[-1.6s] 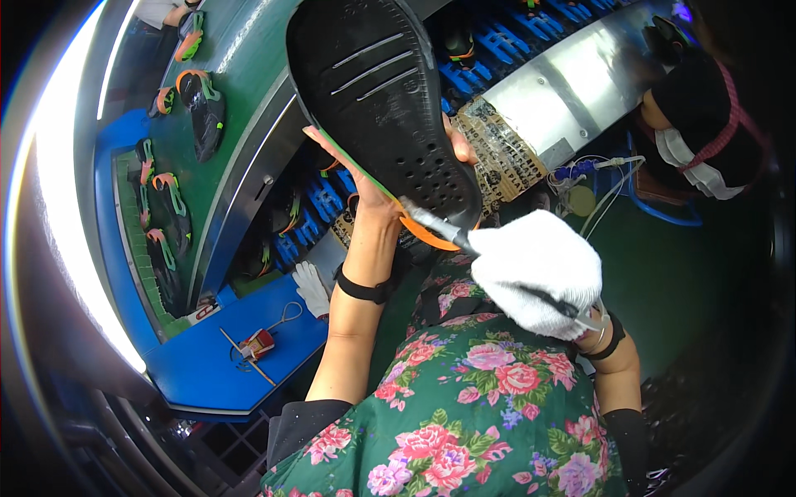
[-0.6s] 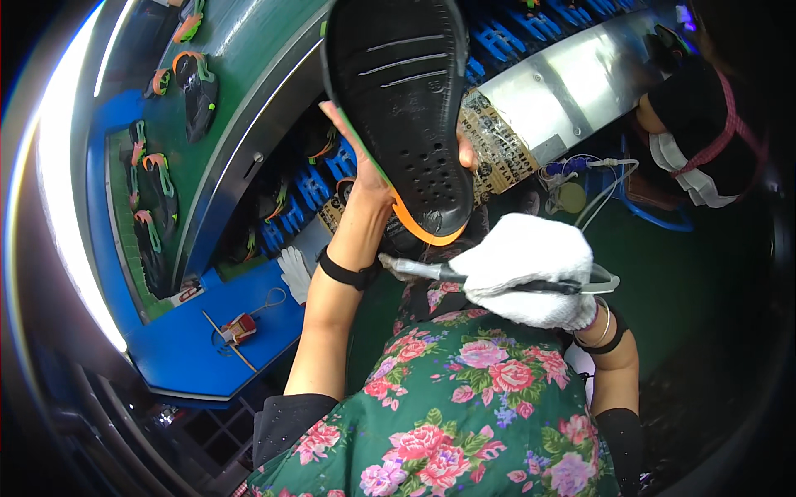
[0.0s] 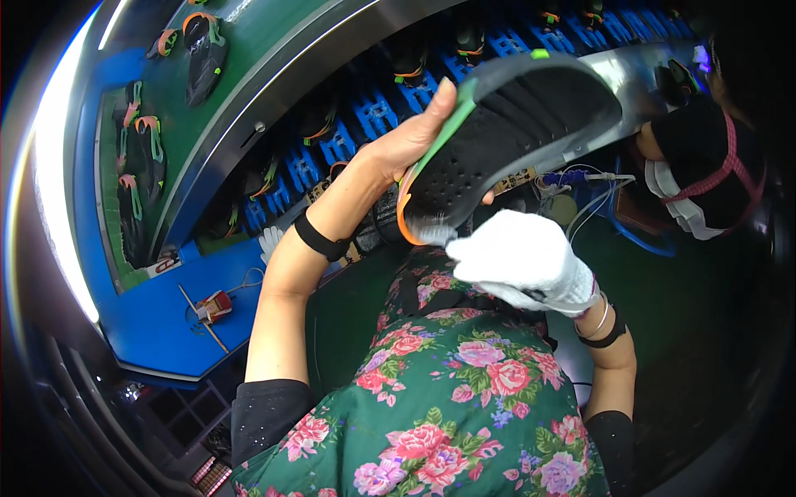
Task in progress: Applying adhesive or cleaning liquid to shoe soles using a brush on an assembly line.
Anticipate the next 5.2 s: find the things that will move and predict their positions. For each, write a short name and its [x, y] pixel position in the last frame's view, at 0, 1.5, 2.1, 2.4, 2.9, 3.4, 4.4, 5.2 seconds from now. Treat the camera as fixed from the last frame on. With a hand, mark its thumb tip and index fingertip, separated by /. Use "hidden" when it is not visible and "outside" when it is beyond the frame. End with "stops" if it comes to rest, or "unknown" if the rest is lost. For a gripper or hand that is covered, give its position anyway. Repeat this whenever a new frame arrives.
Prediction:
glue brush with feed tube: [458, 242] [525, 155] [526, 101] [522, 105] [479, 130] [492, 122] [481, 183] [477, 233]
black sole with orange-green trim: [498, 137] [487, 127] [499, 135] [490, 123] [490, 54] [466, 21] [484, 45] [556, 119]
left hand: [436, 75]/[506, 121] [413, 139]/[480, 132] [434, 146]/[504, 142] [425, 132]/[497, 128] [402, 94]/[505, 82] [388, 66]/[490, 48] [386, 72]/[495, 79] [453, 106]/[507, 107]
right hand: [478, 279]/[458, 270] [541, 201]/[545, 179] [541, 177]/[540, 135] [538, 176]/[541, 134] [502, 193]/[494, 169] [513, 181]/[511, 157] [495, 225]/[493, 210] [497, 275]/[488, 259]

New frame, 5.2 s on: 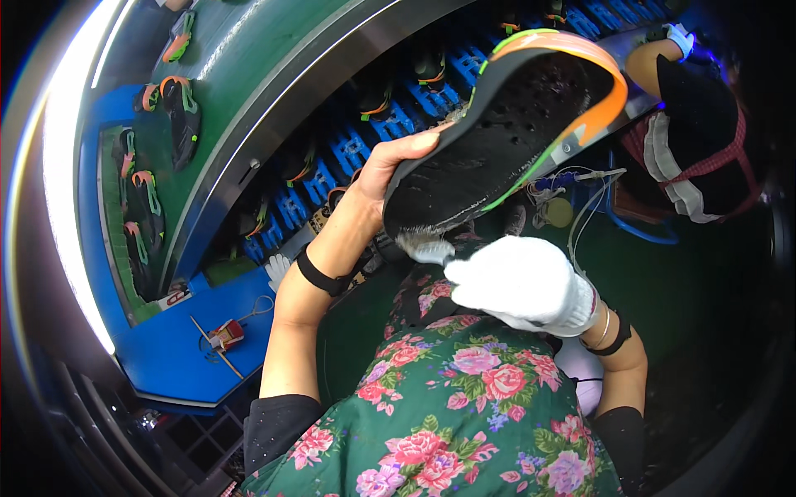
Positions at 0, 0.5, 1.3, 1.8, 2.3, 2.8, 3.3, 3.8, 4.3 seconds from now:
glue brush with feed tube: [450, 258] [444, 237] [500, 124] [544, 147] [521, 165] [563, 159] [572, 156] [546, 147] [506, 147]
black sole with orange-green trim: [500, 139] [494, 100] [461, 128] [295, 16] [264, 32] [253, 13] stops
black sole with orange-green trim: hidden hidden hidden hidden hidden outside outside [416, 191] [478, 203]
left hand: [413, 132]/[472, 121] [417, 112]/[465, 111] [407, 124]/[470, 118] [203, 75]/outside [240, 69]/[287, 20] outside outside [339, 97]/[358, 102] [416, 165]/[510, 186]
right hand: [476, 297]/[461, 285] [475, 265]/[472, 252] [509, 175]/[496, 158] [569, 164]/[565, 148] [539, 172]/[532, 154] [575, 167]/[575, 152] [588, 165]/[583, 152] [566, 170]/[566, 147] [531, 168]/[526, 138]

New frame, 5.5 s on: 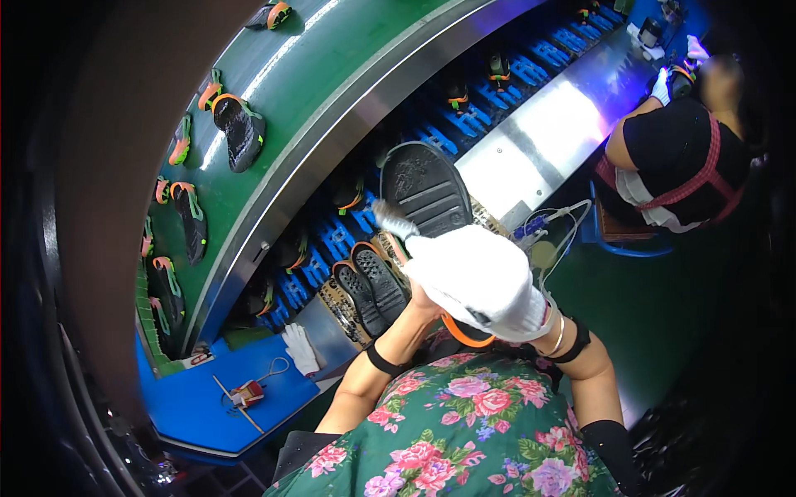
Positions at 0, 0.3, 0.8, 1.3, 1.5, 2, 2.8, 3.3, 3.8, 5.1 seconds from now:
glue brush with feed tube: [412, 236] [418, 240] [437, 237] [427, 266] [434, 256] [443, 276] [460, 265] [464, 274] [472, 274] [482, 281]
black sole with orange-green trim: [433, 217] [429, 217] [422, 217] [414, 216] [410, 214] [405, 205] [410, 192] [409, 188] [412, 180] [433, 182]
right hand: [442, 283]/[421, 261] [439, 290]/[418, 269] [461, 284]/[445, 261] [448, 301]/[434, 287] [459, 296]/[443, 275] [469, 299]/[463, 284] [479, 286]/[477, 274] [483, 289]/[481, 278] [489, 294]/[491, 285] [501, 300]/[502, 292]

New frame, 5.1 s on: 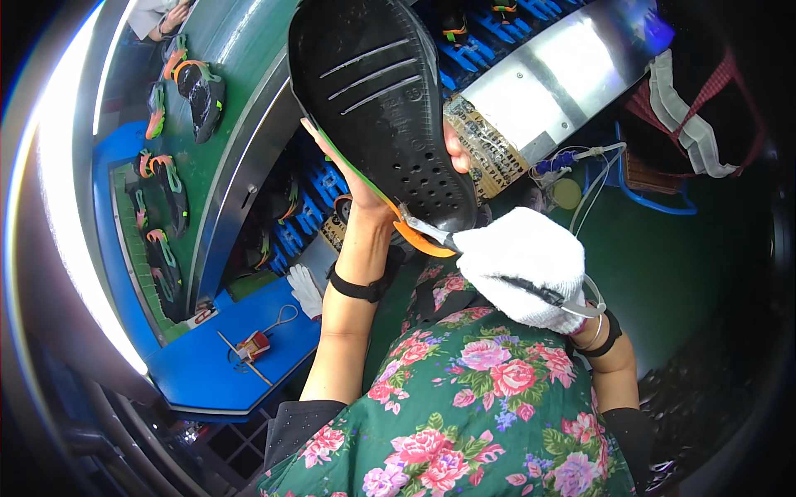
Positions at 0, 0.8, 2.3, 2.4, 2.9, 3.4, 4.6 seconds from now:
glue brush with feed tube: [451, 242] [465, 235] [476, 253] [479, 255] [471, 240] [516, 165] [487, 86]
black sole with orange-green trim: [382, 118] [386, 103] [449, 114] [453, 120] [485, 137] [471, 139] [473, 148]
left hand: [304, 128]/[432, 100] [325, 109]/[440, 92] [344, 92]/[492, 97] [347, 89]/[492, 97] [409, 83]/[503, 119] [415, 107]/[492, 114] [428, 157]/[501, 142]
right hand: [478, 267]/[476, 261] [493, 254]/[492, 245] [507, 272]/[500, 262] [513, 288]/[505, 276] [498, 281]/[480, 269] [539, 180]/[538, 165] [520, 178]/[502, 132]

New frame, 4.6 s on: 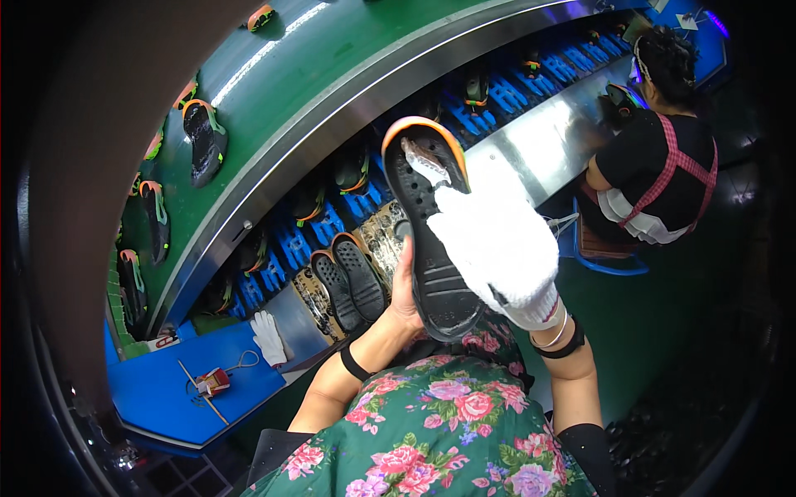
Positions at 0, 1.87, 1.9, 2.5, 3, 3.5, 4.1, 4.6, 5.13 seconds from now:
glue brush with feed tube: [443, 185] [447, 255] [450, 247] [454, 259] [447, 285] [448, 294] [461, 215] [491, 228] [510, 229]
black sole with orange-green trim: [429, 230] [391, 181] [390, 181] [399, 172] [442, 177] [472, 184] [440, 199] [275, 100] [281, 77]
left hand: [391, 234]/[453, 226] [358, 187]/[439, 158] [361, 186]/[440, 159] [352, 183]/[444, 165] [379, 175]/[461, 176] [406, 185]/[455, 187] [401, 200]/[454, 195] [237, 118]/[291, 77] [412, 22]/outside
right hand: [462, 259]/[449, 224] [465, 285]/[461, 275] [470, 277]/[468, 266] [471, 286]/[471, 277] [467, 318]/[453, 308] [472, 322]/[468, 315] [480, 242]/[476, 232] [505, 237]/[503, 221] [525, 236]/[521, 222]

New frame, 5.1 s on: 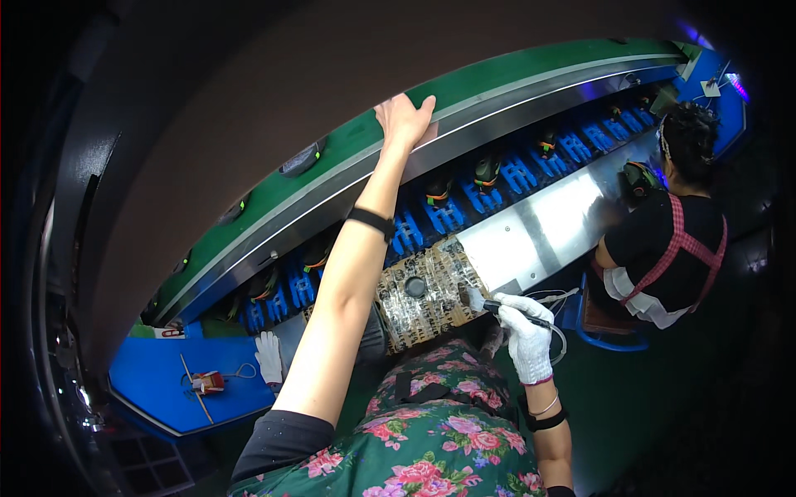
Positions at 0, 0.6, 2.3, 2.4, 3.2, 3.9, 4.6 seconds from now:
glue brush with feed tube: [491, 306] [508, 307] [478, 226] [470, 229] [459, 278] [462, 295] [462, 295]
black sole with orange-green trim: hidden [384, 110] [444, 290] [439, 291] [436, 259] [441, 248] [423, 234]
left hand: [432, 97]/[384, 67] [337, 144]/[320, 141] [398, 265]/[448, 255] [398, 264]/[447, 254] [401, 254]/[439, 246] [404, 238]/[471, 262] [369, 225]/[455, 228]
right hand: [504, 314]/[503, 300] [520, 314]/[520, 302] [477, 275]/[472, 254] [472, 278]/[464, 255] [475, 313]/[473, 300] [474, 326]/[478, 313] [475, 326]/[474, 313]

